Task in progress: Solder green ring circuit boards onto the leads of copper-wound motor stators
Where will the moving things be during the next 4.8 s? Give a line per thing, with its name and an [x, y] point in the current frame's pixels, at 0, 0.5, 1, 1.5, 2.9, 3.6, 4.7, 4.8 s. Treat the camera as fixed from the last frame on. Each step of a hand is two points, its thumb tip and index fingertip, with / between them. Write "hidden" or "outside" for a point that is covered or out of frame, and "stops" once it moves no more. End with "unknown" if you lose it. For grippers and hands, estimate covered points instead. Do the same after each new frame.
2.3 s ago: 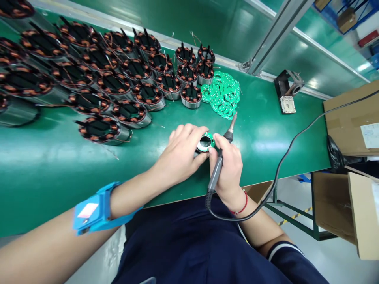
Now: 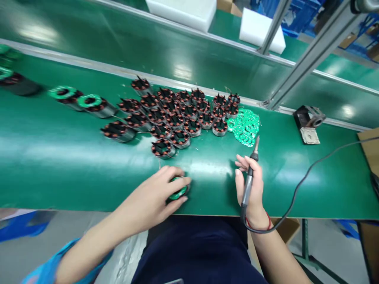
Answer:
soldering iron: [250, 174] [248, 172] [250, 162] [244, 141] [265, 183] [259, 178] [249, 171] [249, 167]
copper-wound motor stator: [177, 190] [69, 112] [69, 112] hidden hidden hidden hidden hidden
green ring circuit board: [178, 189] [54, 104] hidden hidden hidden hidden hidden hidden
copper-wound motor stator: [118, 132] [118, 132] [139, 176] [206, 168] [218, 158] [219, 158] [223, 172] [229, 170]
green ring circuit board: hidden hidden hidden hidden [235, 155] [235, 155] [235, 171] [237, 168]
left hand: [182, 193]/[188, 188] [92, 131]/[80, 105] [143, 181]/[134, 159] [208, 176]/[209, 159] [225, 165]/[226, 150] [226, 166]/[228, 153] [214, 170]/[221, 170] [217, 169]/[225, 166]
right hand: [236, 171]/[242, 158] [235, 170]/[239, 157] [240, 159]/[239, 150] [239, 146]/[237, 131] [249, 174]/[249, 170] [248, 167]/[248, 155] [227, 179]/[238, 154] [230, 173]/[236, 150]

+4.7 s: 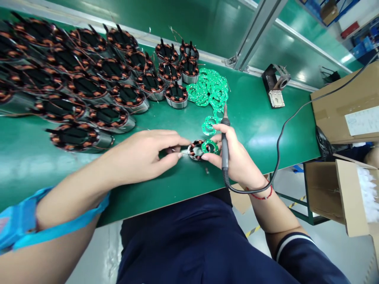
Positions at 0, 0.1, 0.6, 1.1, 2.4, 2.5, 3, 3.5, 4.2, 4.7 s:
soldering iron: [225, 144] [224, 139] [219, 147] [227, 147] [208, 140] [210, 148] [238, 154] [209, 142] [213, 137] [211, 146]
copper-wound motor stator: [196, 151] [203, 148] [203, 144] [203, 148] [194, 141] stops
green ring circuit board: [209, 147] [210, 143] [205, 141] [203, 146] [195, 139] stops
left hand: [183, 151]/[193, 149] [186, 148]/[197, 143] [199, 146]/[203, 134] [205, 150]/[210, 140] [192, 133]/[188, 138] [187, 132]/[183, 137] [181, 130]/[177, 133] [180, 130]/[177, 133] [185, 136]/[182, 137] [188, 132]/[183, 137]
right hand: [202, 157]/[209, 128] [204, 150]/[206, 122] [203, 148]/[204, 128] [216, 148]/[220, 128] [194, 145]/[186, 130] [197, 144]/[186, 132] [222, 150]/[211, 142] [197, 145]/[191, 119] [190, 145]/[199, 117] [199, 145]/[190, 129]

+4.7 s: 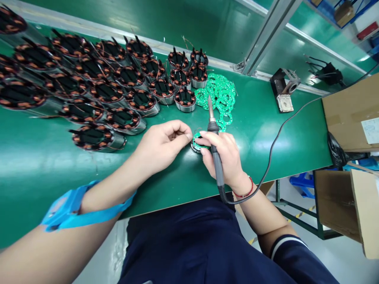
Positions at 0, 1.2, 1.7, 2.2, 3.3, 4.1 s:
soldering iron: [216, 150] hidden hidden [209, 151] [239, 163] [225, 148]

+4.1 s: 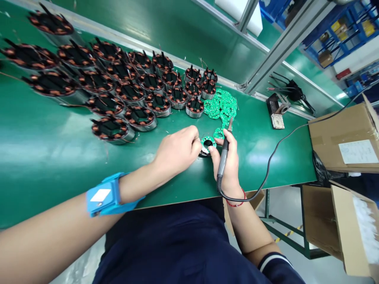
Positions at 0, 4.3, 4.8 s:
soldering iron: [224, 153] [264, 125] [268, 124]
right hand: [210, 147]/[221, 131] [261, 123]/[268, 113] [266, 123]/[272, 115]

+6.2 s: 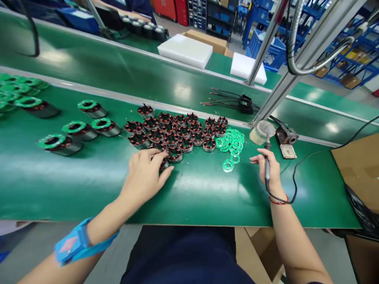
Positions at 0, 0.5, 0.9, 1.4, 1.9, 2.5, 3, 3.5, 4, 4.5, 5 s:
soldering iron: [267, 162] [240, 168] [230, 164] [251, 189] [230, 169] [249, 190] [247, 189] [248, 189] [236, 179] [230, 178] [237, 183]
copper-wound motor stator: [175, 155] [201, 178] [203, 174] [205, 173] [202, 167] [209, 168] [209, 168] [209, 168] [208, 168] [212, 178] [212, 181]
green ring circuit board: [228, 166] [228, 166] [228, 166] [228, 166] [223, 170] [223, 168] [223, 168] [223, 168] [223, 168] [216, 185] [226, 183]
left hand: [171, 165]/[171, 159] [192, 180]/[198, 175] [207, 181]/[206, 165] [208, 180]/[215, 164] [202, 174]/[209, 162] [210, 175]/[216, 162] [208, 173]/[217, 162] [208, 173]/[217, 163] [210, 176]/[213, 164] [214, 184]/[217, 173] [205, 181]/[214, 177]
right hand: [258, 156]/[256, 151] [230, 173]/[231, 161] [223, 168]/[223, 157] [239, 180]/[240, 175] [219, 174]/[222, 160] [236, 182]/[236, 180] [234, 182]/[236, 180] [234, 182]/[236, 180] [226, 177]/[227, 167] [216, 175]/[221, 162] [219, 188]/[227, 169]

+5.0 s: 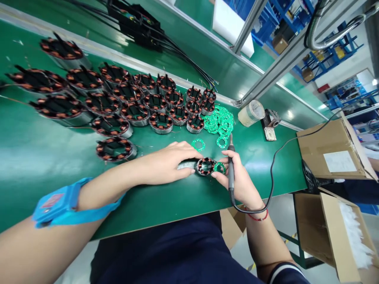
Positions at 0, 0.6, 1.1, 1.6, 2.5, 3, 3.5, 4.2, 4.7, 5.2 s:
soldering iron: [231, 167] [221, 167] [230, 165] [229, 168] [221, 156] [216, 161] [243, 174] [224, 163] [227, 160] [220, 165]
copper-wound motor stator: [204, 166] [208, 161] [207, 163] [208, 162] [206, 159] [206, 158] [205, 159] [205, 159] [211, 154] [205, 156]
green ring circuit board: [220, 168] [213, 162] [210, 165] [210, 160] [209, 157] [207, 156] [206, 157] [207, 156] [214, 151] [207, 154]
left hand: [194, 168]/[203, 162] [204, 164]/[210, 157] [211, 168]/[215, 160] [211, 165]/[212, 149] [195, 164]/[193, 162] [209, 155]/[200, 158] [201, 152]/[195, 157] [196, 153]/[193, 158] [200, 155]/[198, 159] [205, 150]/[201, 154]
right hand: [211, 174]/[219, 153] [208, 164]/[212, 149] [218, 167]/[225, 152] [215, 167]/[222, 152] [210, 165]/[209, 147] [202, 168]/[201, 151] [230, 168]/[224, 160] [211, 165]/[217, 142] [211, 161]/[223, 140] [208, 165]/[213, 145]

